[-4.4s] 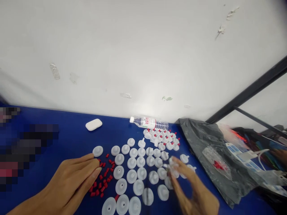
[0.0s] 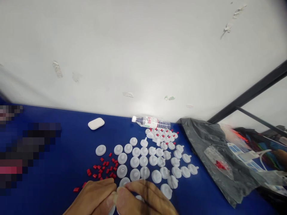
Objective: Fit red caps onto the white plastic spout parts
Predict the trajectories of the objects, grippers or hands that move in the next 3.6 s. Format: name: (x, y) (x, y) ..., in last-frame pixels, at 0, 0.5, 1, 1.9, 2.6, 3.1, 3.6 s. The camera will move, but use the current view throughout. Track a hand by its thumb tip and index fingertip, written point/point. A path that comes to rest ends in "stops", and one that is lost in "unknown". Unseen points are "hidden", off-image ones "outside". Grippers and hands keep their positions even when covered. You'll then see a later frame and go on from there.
white plastic spout part: hidden (123, 197) (188, 151) (180, 146) hidden hidden hidden
white plastic spout part: hidden hidden hidden hidden (179, 143) (179, 151) (178, 160)

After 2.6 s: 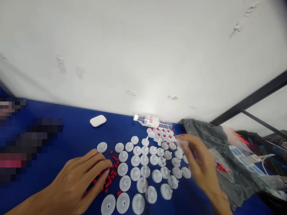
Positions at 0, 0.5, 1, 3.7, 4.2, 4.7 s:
white plastic spout part: (182, 143) (181, 152) (180, 160) hidden hidden hidden

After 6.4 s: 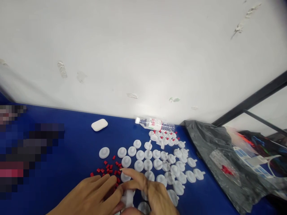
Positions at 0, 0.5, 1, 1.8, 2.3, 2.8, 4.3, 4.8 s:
white plastic spout part: (128, 199) (177, 155) (182, 151) hidden hidden hidden hidden hidden
white plastic spout part: hidden hidden hidden (158, 172) (126, 205) (187, 136) hidden hidden
right hand: outside/(118, 175) (174, 158)/(172, 152) (173, 145)/(171, 145) (159, 178)/(154, 159) (118, 213)/(115, 198) (186, 134)/(183, 134) unknown

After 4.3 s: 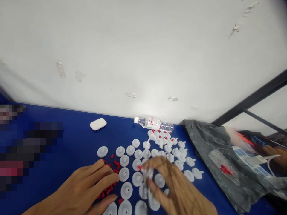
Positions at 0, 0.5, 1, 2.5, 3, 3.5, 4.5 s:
white plastic spout part: hidden (121, 198) (167, 140) hidden hidden hidden hidden
white plastic spout part: hidden hidden hidden (143, 174) (124, 203) (170, 140) hidden
left hand: (112, 190)/(118, 179) (102, 194)/(112, 195) unknown

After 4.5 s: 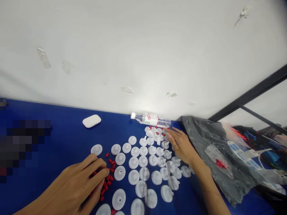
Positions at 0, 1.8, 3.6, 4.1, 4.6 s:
white plastic spout part: hidden hidden (134, 184) (119, 201) (174, 136)
right hand: (168, 135)/(163, 130) (174, 130)/(174, 128) (121, 207)/(128, 180) (115, 213)/(104, 206) (170, 134)/(171, 134)

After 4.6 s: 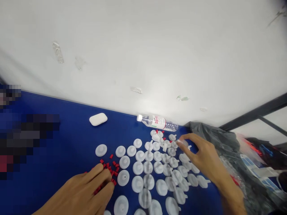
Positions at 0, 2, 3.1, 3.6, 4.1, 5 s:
white plastic spout part: hidden hidden hidden hidden (169, 148) (134, 193)
right hand: (179, 140)/(180, 141) (158, 154)/(160, 147) unknown

